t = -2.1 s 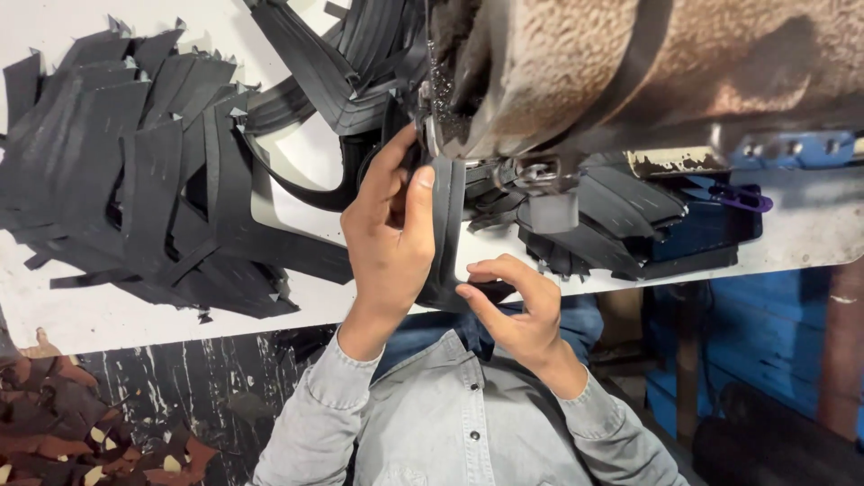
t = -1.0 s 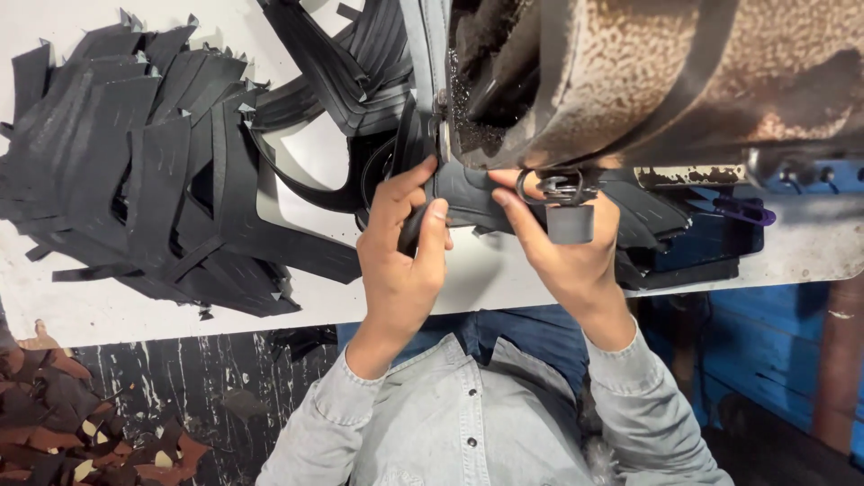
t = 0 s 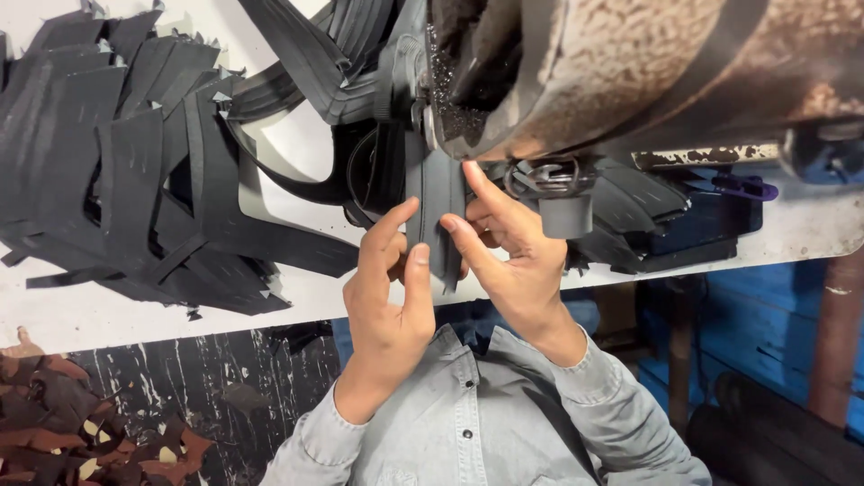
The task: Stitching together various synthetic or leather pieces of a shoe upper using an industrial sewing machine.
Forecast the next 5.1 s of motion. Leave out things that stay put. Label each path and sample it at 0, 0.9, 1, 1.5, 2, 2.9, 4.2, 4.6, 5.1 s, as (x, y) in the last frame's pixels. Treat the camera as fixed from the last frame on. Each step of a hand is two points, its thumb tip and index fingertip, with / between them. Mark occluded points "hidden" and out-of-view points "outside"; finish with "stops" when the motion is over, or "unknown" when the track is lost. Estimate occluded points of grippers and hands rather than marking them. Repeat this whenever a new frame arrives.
black V-shaped shoe upper piece: (427, 146) (401, 44) (401, 44) (401, 44) (401, 44) hidden hidden hidden hidden
black V-shaped shoe upper piece: hidden (531, 239) (487, 263) (438, 266) (437, 250) (438, 165) (325, 89) (316, 126) (316, 126)
purple thread snips: (743, 188) hidden hidden hidden hidden hidden hidden hidden (630, 281)
left hand: (421, 247)/(409, 201) (416, 175)/(421, 149) (450, 226)/(448, 203) (425, 206)/(419, 160) (415, 175)/(399, 120) (406, 161)/(395, 115) (308, 141)/(319, 116) (373, 233)/(363, 200) (509, 288)/(519, 253)
right hand: (451, 227)/(470, 163) (519, 254)/(561, 244) (475, 316)/(510, 309) (443, 309)/(456, 292) (453, 274)/(456, 263) (488, 177)/(490, 159) unknown

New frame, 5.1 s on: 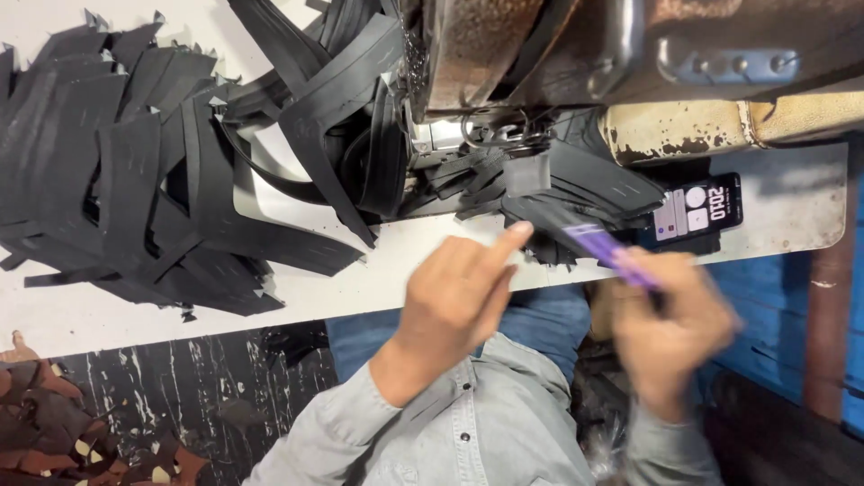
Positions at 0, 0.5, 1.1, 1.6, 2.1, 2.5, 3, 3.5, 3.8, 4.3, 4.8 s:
purple thread snips: (610, 254) (336, 253) (413, 253) (480, 204) (501, 196) (460, 201) (406, 229) (412, 272) (411, 277) (415, 280) (415, 290)
left hand: (495, 261)/(502, 224) (366, 246)/(363, 228) (421, 251)/(426, 214) (471, 200)/(478, 163) (479, 191)/(488, 158) (466, 181)/(459, 153) (420, 224)/(427, 198) (434, 279)/(422, 229) (433, 282)/(424, 233) (440, 285)/(429, 239) (437, 293)/(426, 250)
right hand: (632, 260)/(636, 257) (509, 171)/(510, 148) (501, 150)/(495, 116) (501, 186)/(490, 202) (486, 233)/(501, 247) (491, 174)/(496, 163) (550, 173)/(537, 180) (690, 236)/(712, 189) (688, 245)/(701, 189) (689, 246)/(689, 191) (698, 249)/(707, 192)

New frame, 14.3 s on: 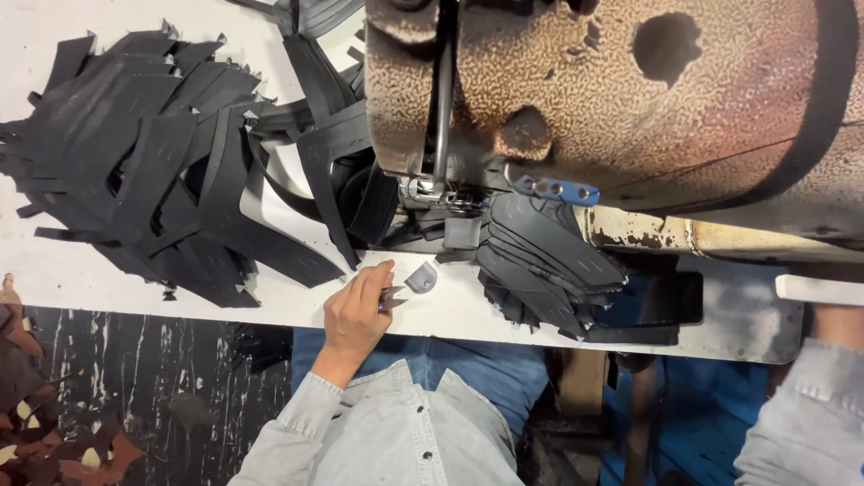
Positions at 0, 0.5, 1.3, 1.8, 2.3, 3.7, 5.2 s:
purple thread snips: (386, 297) (387, 296) (388, 296) (390, 289) (387, 291) (357, 266) (381, 319)
left hand: (383, 279)/(388, 263) (385, 275)/(386, 264) (384, 278)/(391, 263) (386, 273)/(393, 257) (386, 280)/(393, 261) (375, 258)/(379, 240) (409, 316)/(398, 315)

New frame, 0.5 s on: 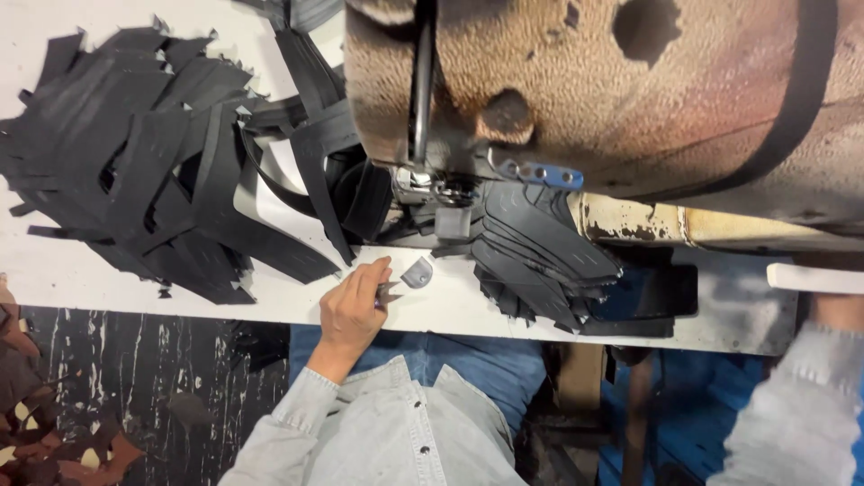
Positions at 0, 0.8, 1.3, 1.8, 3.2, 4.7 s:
purple thread snips: (383, 293) (385, 293) (387, 286) (384, 288) (354, 262) (377, 315)
left hand: (382, 272)/(383, 261) (380, 275)/(388, 260) (382, 270)/(390, 254) (382, 278)/(390, 258) (373, 253)/(377, 235) (406, 312)/(395, 311)

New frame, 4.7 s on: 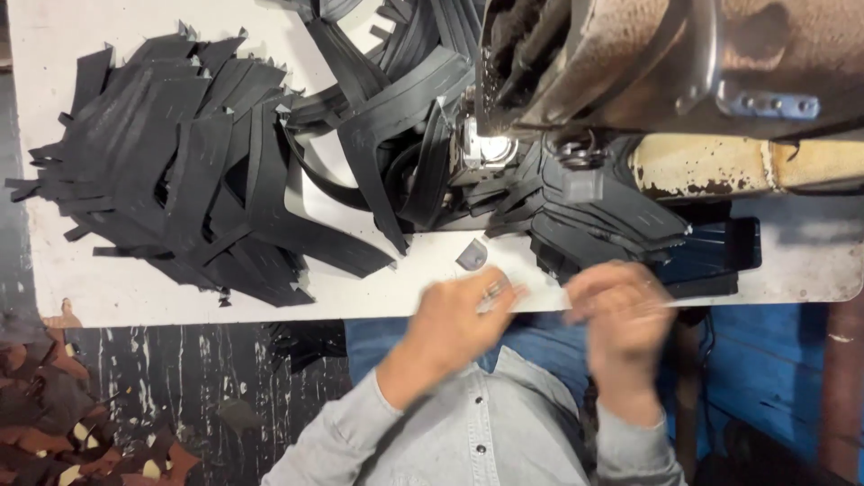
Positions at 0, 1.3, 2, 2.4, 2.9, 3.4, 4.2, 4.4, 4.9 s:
black V-shaped shoe upper piece: (366, 127) (366, 127) (366, 127) (366, 127) (366, 127) (366, 127) (366, 127) (366, 127) (388, 125)
purple thread snips: (487, 297) (457, 263) (457, 262) (460, 268) (461, 294) (658, 278) (697, 233) (707, 221) (707, 221)
left hand: (522, 290)/(503, 291) (474, 259)/(459, 242) (471, 258)/(459, 247) (464, 269)/(456, 249) (474, 281)/(496, 258) (448, 285)/(448, 272) (461, 282)/(464, 271) (461, 286)/(462, 276) (370, 130)/(348, 103)
right hand: (596, 293)/(585, 303) (552, 171)/(538, 161) (567, 150)/(544, 163) (506, 154)/(503, 189) (481, 314)/(468, 289) (678, 286)/(669, 263) (657, 274)/(683, 244) (679, 267)/(700, 235) (504, 227)/(484, 227)

